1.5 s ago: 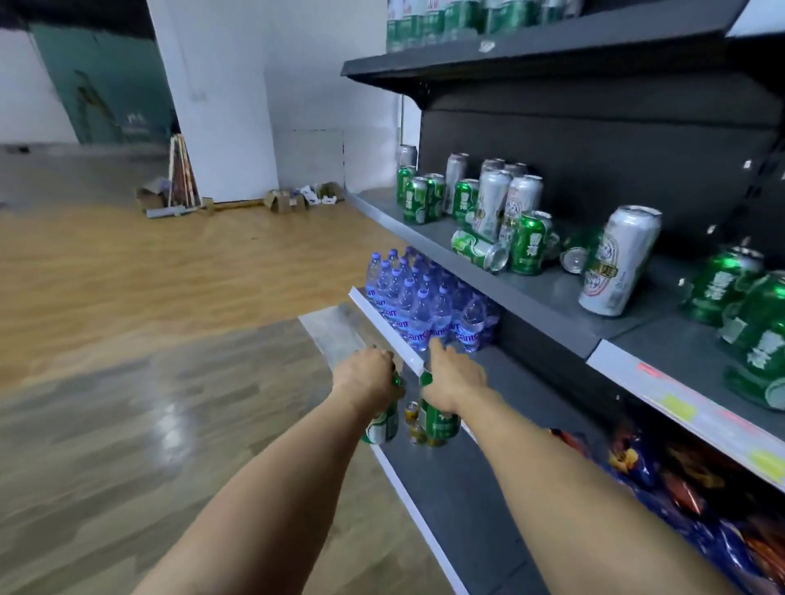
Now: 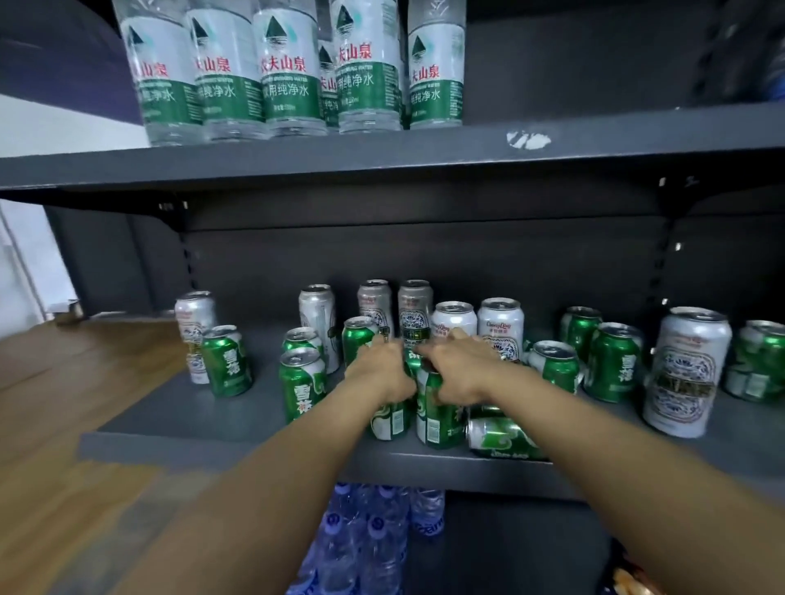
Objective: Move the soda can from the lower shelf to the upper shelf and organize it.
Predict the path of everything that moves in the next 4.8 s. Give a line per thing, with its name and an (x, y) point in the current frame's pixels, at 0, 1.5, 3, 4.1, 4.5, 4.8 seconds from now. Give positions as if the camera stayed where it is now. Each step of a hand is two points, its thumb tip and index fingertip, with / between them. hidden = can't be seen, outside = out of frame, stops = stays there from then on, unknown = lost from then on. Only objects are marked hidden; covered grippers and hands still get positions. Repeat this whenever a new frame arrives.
green soda can: (389, 411) hidden hidden hidden (403, 402) (403, 402)
green soda can: (439, 406) hidden hidden hidden hidden (457, 411)
green soda can: (303, 342) (303, 342) (303, 342) (303, 342) (303, 342) (297, 366)
tall silver beer can: (196, 334) (179, 337) (237, 314) (243, 304) stops
tall silver beer can: (454, 324) (247, 275) (288, 326) stops
tall silver beer can: (318, 321) (318, 321) (318, 321) (320, 315) (321, 303) (321, 303)
left hand: (403, 386)/(399, 344) (217, 310)/(215, 292) (270, 306)/(261, 280) (294, 291)/(300, 281) (293, 346)/(332, 314) (294, 369)/(328, 343)
right hand: (435, 393)/(410, 343) (236, 258)/(261, 233) (269, 299)/(299, 287) (329, 305)/(329, 283) (356, 262)/(349, 263) (342, 342)/(360, 314)

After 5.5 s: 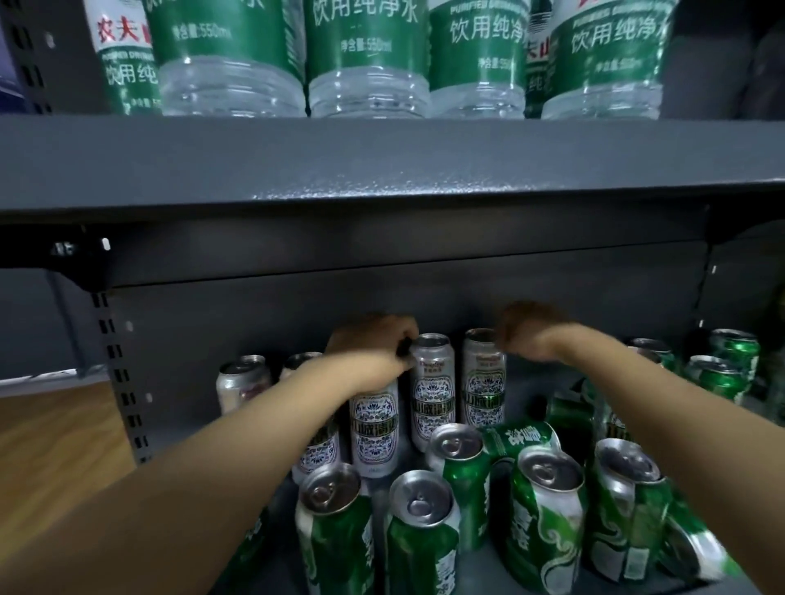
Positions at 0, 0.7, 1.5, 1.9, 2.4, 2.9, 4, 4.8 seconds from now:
green soda can: (249, 546) (249, 546) (249, 546) (249, 546) (249, 546) (228, 519) (194, 559) (194, 559)
tall silver beer can: (374, 417) (375, 427) (382, 410) (386, 405) stops
tall silver beer can: (619, 411) (619, 411) (619, 411) (619, 411) (571, 301) (299, 428) (230, 459) (224, 431)
left hand: (418, 352)/(422, 329) (448, 367)/(452, 327) (393, 381)/(397, 338) (395, 386)/(395, 331) (342, 321)/(340, 295) (242, 534)/(266, 448) (248, 425)/(253, 380) (477, 423)/(468, 394)
right hand: (496, 348)/(499, 357) (521, 421)/(496, 413) (491, 360)/(473, 325) (571, 365)/(591, 346) (544, 281)/(560, 221) (274, 396)/(298, 345) (357, 344)/(376, 320) (716, 323)/(774, 317)

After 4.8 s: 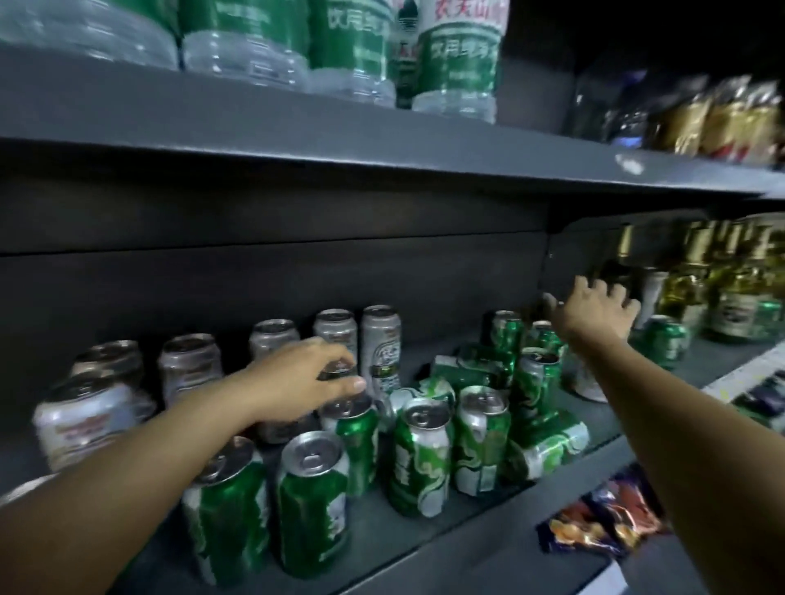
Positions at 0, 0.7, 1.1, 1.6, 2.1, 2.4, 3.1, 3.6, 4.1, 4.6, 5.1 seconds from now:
green soda can: (228, 513) (228, 513) (228, 513) (228, 513) (228, 513) (230, 513) (297, 334) (511, 325) (629, 331) (590, 378) (593, 368)
green soda can: (351, 442) (351, 442) (351, 442) (351, 442) (351, 442) (351, 442) (350, 399) (619, 321) (610, 364) stops
green soda can: (547, 444) (547, 444) (547, 444) (547, 444) (547, 444) (547, 444) (547, 444) (547, 444) (547, 444) (547, 444) (524, 444)
tall silver beer can: (83, 420) (83, 420) (83, 420) (107, 463) (103, 458) (116, 464) stops
tall silver beer can: (589, 374) (609, 343) (503, 272) (241, 394) (194, 421) (211, 422) stops
left hand: (366, 382)/(359, 360) (407, 370)/(395, 350) (288, 358)/(281, 341) (139, 360)/(122, 352) (127, 376)/(108, 357) (241, 508)/(257, 408) (300, 327)/(299, 272) (513, 329)/(506, 283) (635, 327)/(624, 286) (593, 373)/(583, 344) (505, 448)/(476, 393)
right hand: (545, 293)/(580, 287) (586, 311)/(616, 294) (484, 268)/(505, 227) (208, 380)/(230, 323) (147, 416)/(209, 356) (301, 387)/(280, 386) (344, 383)/(338, 361) (593, 300)/(601, 285) (589, 349)/(595, 327) (662, 307)/(646, 312) (527, 468)/(491, 408)

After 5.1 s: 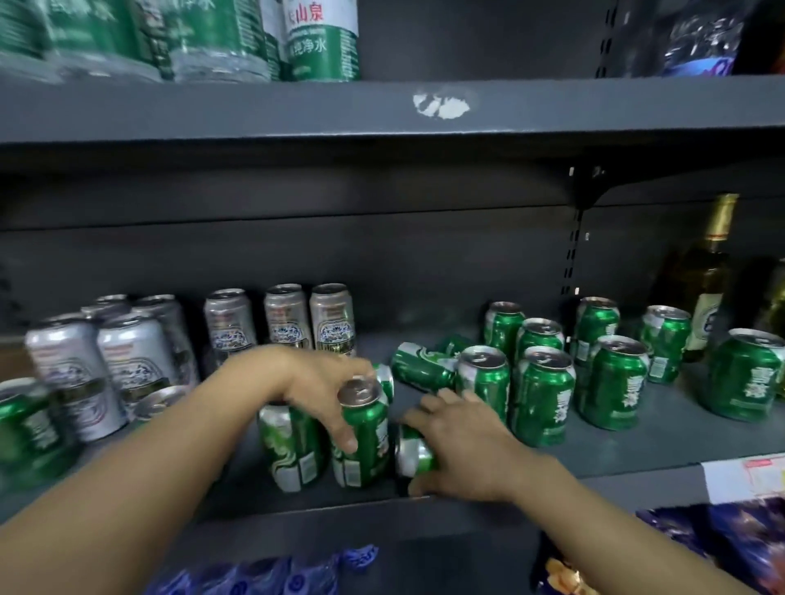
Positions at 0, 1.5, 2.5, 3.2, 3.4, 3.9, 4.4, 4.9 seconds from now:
green soda can: (292, 444) (375, 417) (381, 404) stops
green soda can: (361, 432) (429, 423) stops
green soda can: (27, 432) (27, 432) (27, 432) (27, 432) (22, 435) (245, 430) (261, 429) (261, 429)
green soda can: (163, 405) (320, 427) (326, 420) stops
green soda can: (427, 451) (486, 439) stops
tall silver beer can: (287, 319) (287, 319) (247, 312) (209, 371) (212, 349) stops
tall silver beer can: (137, 362) (137, 362) (137, 379) stops
left hand: (356, 446)/(375, 384) (336, 412)/(334, 359) (178, 308)/(156, 269) (35, 310)/outside (49, 417)/(29, 387) (265, 414)/(251, 382) (363, 329)/(351, 293) outside
right hand: (402, 476)/(393, 404) (368, 420)/(351, 357) (209, 266)/(259, 249) (168, 316)/(229, 303) (201, 273)/(244, 264) (329, 276)/(351, 292) (481, 299)/(499, 306) outside

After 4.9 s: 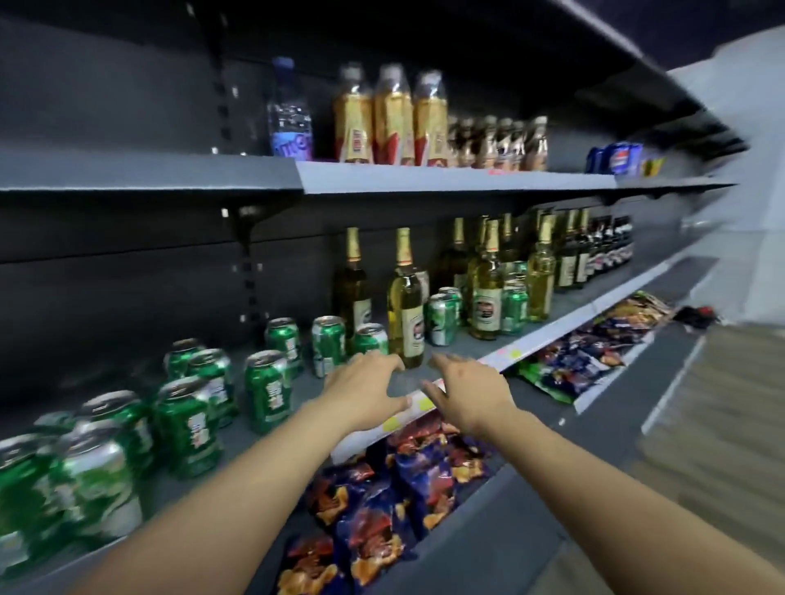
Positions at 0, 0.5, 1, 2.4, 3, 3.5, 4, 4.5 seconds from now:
tall silver beer can: (421, 288) (421, 288) (421, 288) (488, 269) (429, 343) (170, 425) outside outside
left hand: (411, 396)/(401, 364) (488, 330)/(478, 306) (477, 305)/(459, 286) (500, 290)/(466, 268) (465, 361)/(417, 333) (227, 450)/(149, 407) outside outside
right hand: (413, 375)/(425, 358) (512, 321)/(516, 313) (440, 272)/(439, 264) (473, 251)/(478, 222) (398, 281)/(404, 292) (61, 317)/(133, 337) outside outside

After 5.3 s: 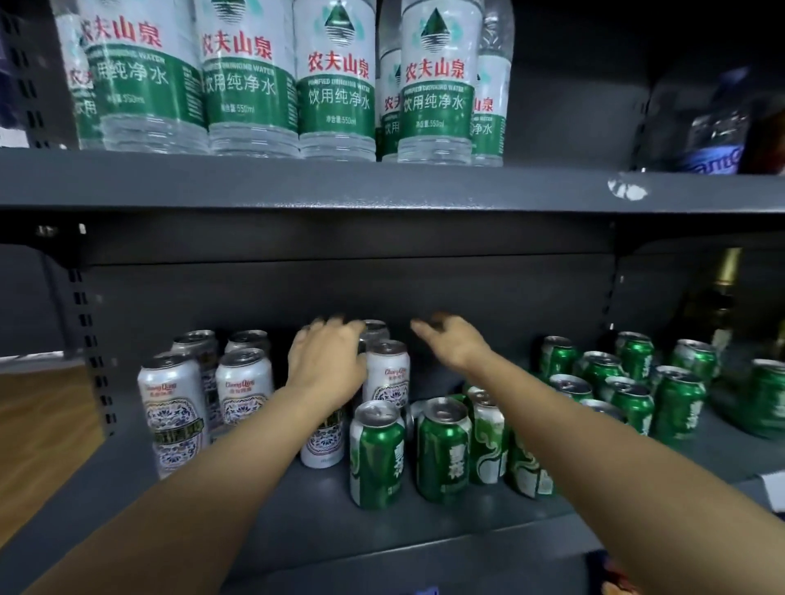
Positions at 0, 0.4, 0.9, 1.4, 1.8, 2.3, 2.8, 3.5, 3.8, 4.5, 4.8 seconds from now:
green soda can: hidden hidden (422, 415) (439, 381) (454, 371) (453, 377) (454, 380) (455, 380) (454, 382) (455, 380) (444, 383)
green soda can: hidden (506, 385) (497, 389) (505, 373) (506, 347) (506, 330) (525, 360) (511, 381) (508, 379) (505, 375) (504, 375)
tall silver beer can: (323, 423) (324, 375) stops
left hand: (365, 348)/(362, 325) (464, 369)/(462, 353) (442, 417)/(445, 410) (456, 384)/(436, 360) (470, 382)/(443, 344) (472, 374)/(448, 343) (470, 355)/(448, 346) (471, 357)/(444, 350) (470, 357)/(441, 348) (470, 367)/(459, 347) (463, 366)/(440, 347)
right hand: (404, 323)/(423, 322) (542, 340)/(531, 338) (495, 409)/(492, 391) (490, 387)/(486, 366) (504, 364)/(489, 320) (500, 345)/(494, 306) (504, 368)/(503, 345) (504, 384)/(484, 354) (486, 375)/(479, 362) (481, 366)/(477, 341) (481, 366)/(478, 344)

